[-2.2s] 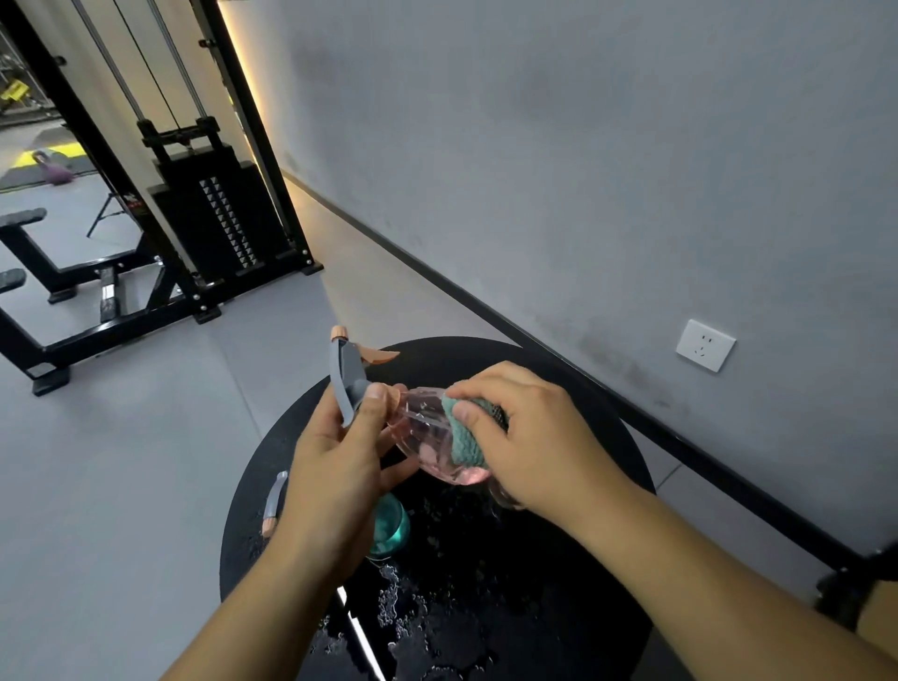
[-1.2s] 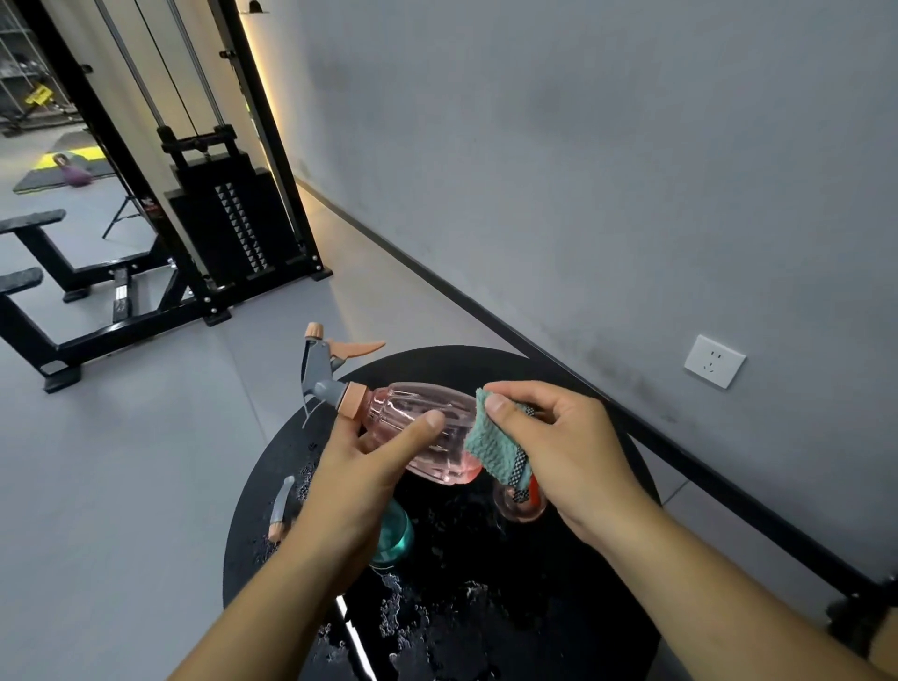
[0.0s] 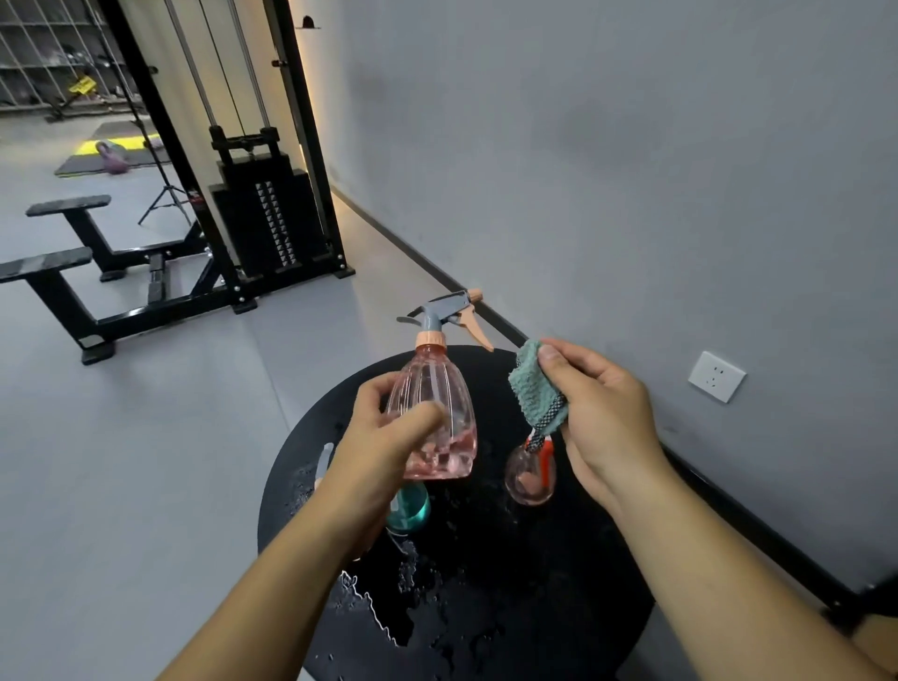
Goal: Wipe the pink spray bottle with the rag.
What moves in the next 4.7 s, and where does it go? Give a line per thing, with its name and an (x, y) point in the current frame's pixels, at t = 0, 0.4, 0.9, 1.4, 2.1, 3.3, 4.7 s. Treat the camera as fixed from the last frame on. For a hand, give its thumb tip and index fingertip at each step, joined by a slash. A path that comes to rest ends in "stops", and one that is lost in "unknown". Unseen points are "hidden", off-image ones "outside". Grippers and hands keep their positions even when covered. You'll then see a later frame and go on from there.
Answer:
pink ribbed spray bottle with gray and peach sprayer: (432, 393) (444, 423) (484, 450) (473, 447) (473, 449) (451, 421) (450, 429)
green rag: (536, 389) (542, 409) (539, 383) (517, 384) (509, 383) (516, 414) (513, 421)
left hand: (445, 422)/(424, 383) (454, 450)/(429, 398) (509, 497)/(466, 412) (489, 501)/(466, 412) (490, 501)/(469, 411) (461, 468)/(434, 386) (464, 476)/(439, 411)
right hand: (543, 352)/(538, 343) (552, 371)/(548, 359) (542, 360)/(541, 348) (528, 389)/(513, 364) (524, 390)/(505, 370) (526, 411)/(510, 392) (524, 416)/(508, 396)

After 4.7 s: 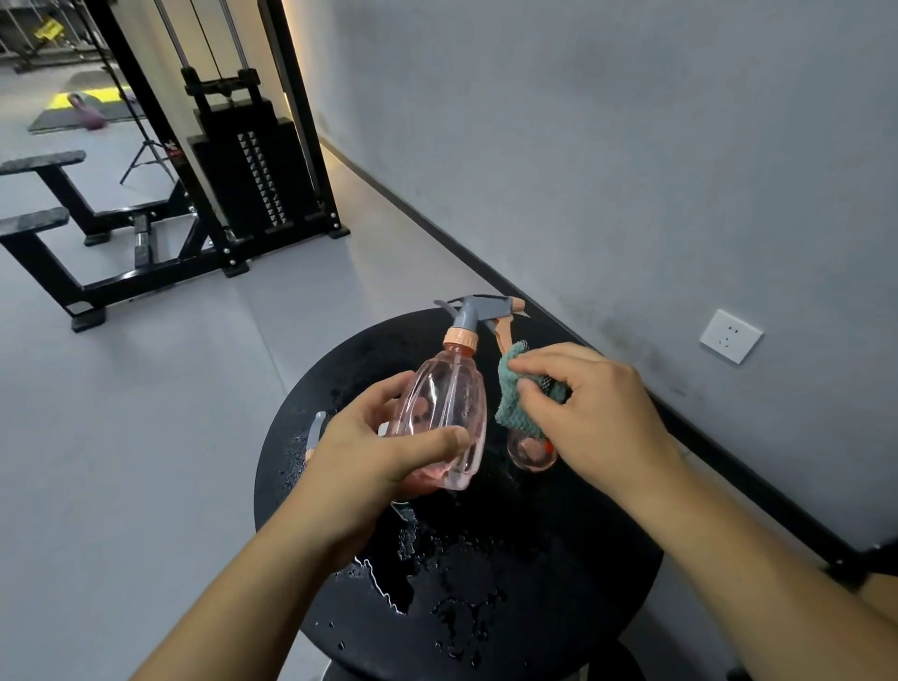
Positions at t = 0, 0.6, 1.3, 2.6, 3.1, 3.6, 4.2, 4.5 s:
pink ribbed spray bottle with gray and peach sprayer: (448, 399) (393, 380) (403, 398) (413, 393) (415, 391) (402, 370) (413, 366) (413, 351)
green rag: (518, 389) (560, 359) (482, 395) (514, 377) (504, 382) (556, 361) stops
left hand: (463, 451)/(435, 379) (402, 442)/(378, 352) (394, 456)/(398, 362) (407, 455)/(408, 364) (407, 452)/(410, 361) (418, 432)/(394, 346) (391, 397)/(408, 350) (427, 394)/(426, 355)
right hand: (529, 384)/(511, 362) (574, 336)/(563, 313) (500, 389)/(478, 365) (536, 366)/(514, 344) (525, 374)/(506, 350) (575, 342)/(553, 319) (572, 352)/(548, 330) (573, 350)/(553, 330)

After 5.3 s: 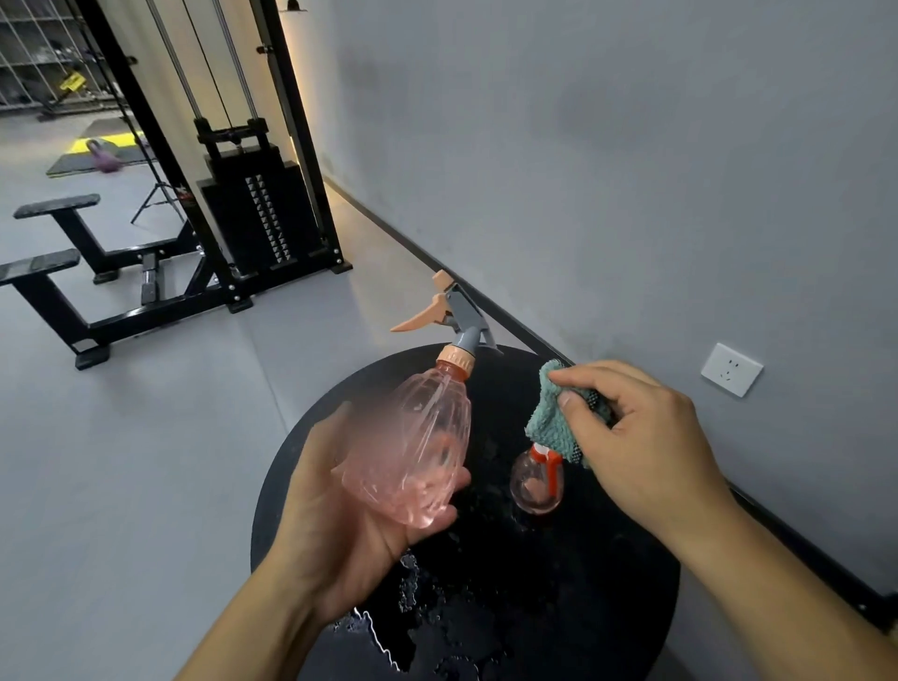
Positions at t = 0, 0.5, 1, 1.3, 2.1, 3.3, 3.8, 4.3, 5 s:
pink ribbed spray bottle with gray and peach sprayer: (427, 425) (462, 425) (490, 463) (490, 473) (496, 486) (505, 490) (492, 462) (493, 461) (455, 436)
green rag: (557, 416) (572, 393) (560, 418) (555, 424) (573, 431) (547, 413) (569, 404) (568, 416) (585, 419)
left hand: (378, 412)/(441, 423) (416, 426)/(455, 421) (448, 472)/(470, 437) (458, 484)/(471, 446) (456, 498)/(473, 456) (473, 507)/(483, 460) (441, 483)/(461, 436) (448, 489)/(461, 436) (472, 501)/(458, 431)
right hand: (571, 397)/(550, 378) (589, 373)/(583, 346) (564, 406)/(555, 382) (559, 418)/(549, 393) (575, 413)/(566, 394) (554, 419)/(544, 396) (576, 402)/(567, 383) (573, 406)/(561, 386) (593, 400)/(584, 385)

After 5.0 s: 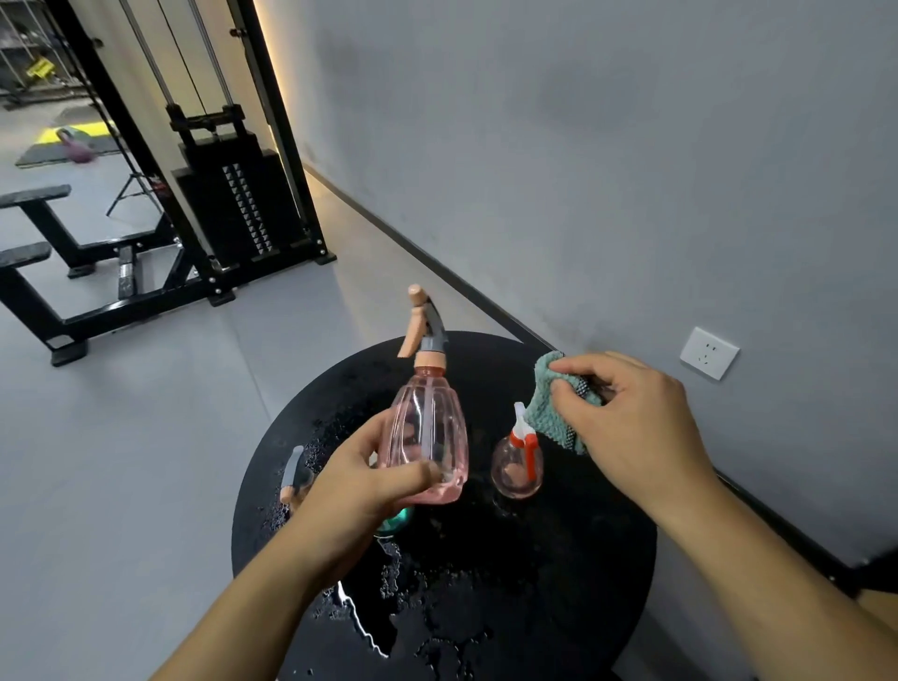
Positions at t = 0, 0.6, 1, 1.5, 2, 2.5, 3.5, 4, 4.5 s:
pink ribbed spray bottle with gray and peach sprayer: (427, 421) (465, 442) (462, 468) (455, 471) (455, 478) (449, 484) stops
pink spray bottle with white and red sprayer: (516, 462) (516, 462) (516, 462) (516, 462) (516, 462) (516, 462) (535, 460) (548, 465) (551, 475)
green rag: (556, 402) (586, 415) (600, 429) (604, 424) (596, 423) (594, 430) (628, 419) (637, 415) (638, 414)
left hand: (443, 485)/(431, 417) (487, 505)/(446, 429) (491, 503)/(447, 461) (474, 496)/(438, 466) (472, 500)/(437, 462) (464, 507)/(411, 426) (527, 444)/(522, 428) (549, 448)/(545, 447) (554, 443)/(553, 437)
right hand: (563, 383)/(554, 368) (596, 390)/(588, 375) (612, 398)/(604, 384) (616, 396)/(608, 381) (608, 398)/(599, 384) (605, 403)/(598, 387) (641, 395)/(632, 381) (652, 391)/(644, 377) (653, 388)/(644, 375)

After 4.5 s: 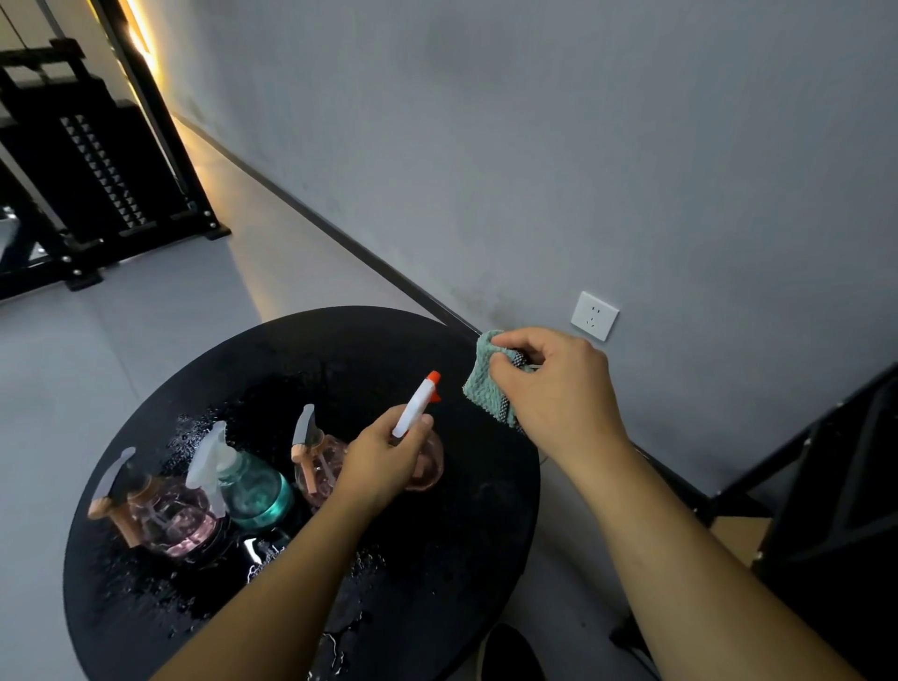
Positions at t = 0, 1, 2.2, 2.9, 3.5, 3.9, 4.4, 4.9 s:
pink spray bottle with white and red sprayer: (422, 449) (302, 415) (224, 405) (211, 401) (243, 383) (234, 372) (236, 375) (251, 396)
green rag: (491, 379) (334, 366) (261, 394) (247, 400) (327, 380) (329, 385) (338, 373) (310, 384)
left hand: (426, 416)/(427, 410) (223, 350)/(265, 342) (156, 344)/(216, 349) (165, 358)/(214, 382) (150, 360)/(199, 373) (137, 345)/(187, 354) (129, 344)/(180, 341) (174, 360)/(210, 357)
right hand: (505, 352)/(498, 338) (342, 336)/(338, 319) (259, 381)/(250, 353) (249, 411)/(235, 387) (326, 369)/(319, 351) (329, 369)/(319, 348) (339, 346)/(320, 331) (305, 366)/(288, 348)

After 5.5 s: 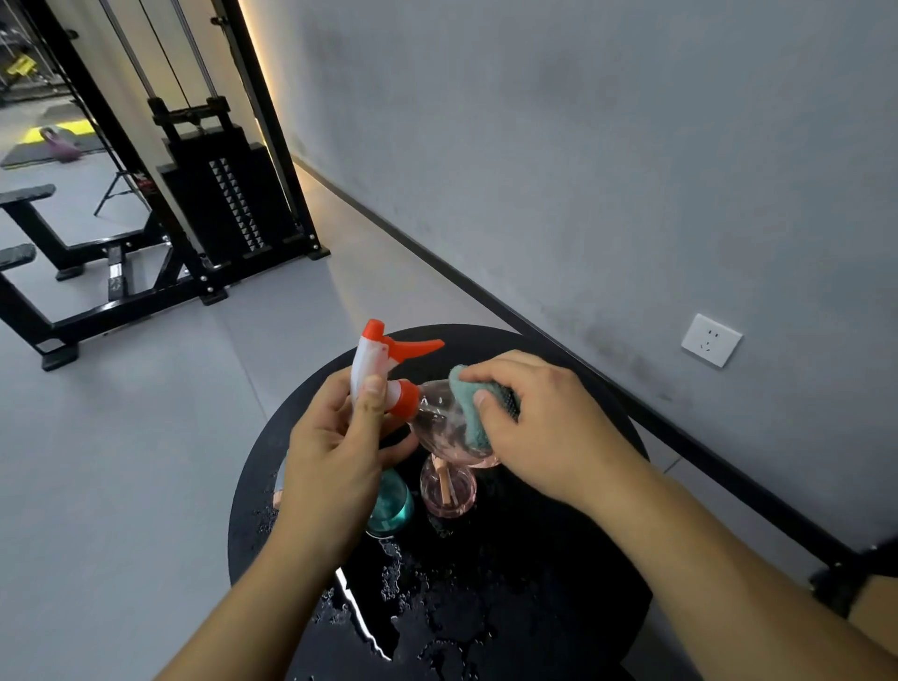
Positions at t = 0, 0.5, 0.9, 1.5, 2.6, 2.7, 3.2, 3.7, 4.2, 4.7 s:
pink spray bottle with white and red sprayer: (438, 414) (434, 399) (446, 417) (437, 405) (411, 390) (411, 389) (409, 394) (410, 398) (405, 389) (409, 413)
green rag: (477, 406) (501, 395) (488, 404) (480, 402) (490, 399) (492, 396) (484, 406) (483, 410) (479, 406) (434, 405)
left hand: (374, 380)/(395, 378) (355, 361)/(376, 360) (384, 373)/(404, 370) (362, 362)/(378, 360) (358, 368)/(353, 363) (357, 364)/(351, 356) (358, 359)/(361, 359) (351, 382)/(365, 373) (349, 350)/(370, 369) (385, 387)/(407, 374)
right hand: (485, 389)/(459, 374) (503, 380)/(481, 361) (491, 386)/(469, 375) (485, 389)/(466, 371) (494, 370)/(479, 356) (496, 368)/(481, 352) (486, 378)/(469, 365) (485, 386)/(468, 373) (481, 387)/(465, 373) (438, 392)/(429, 377)

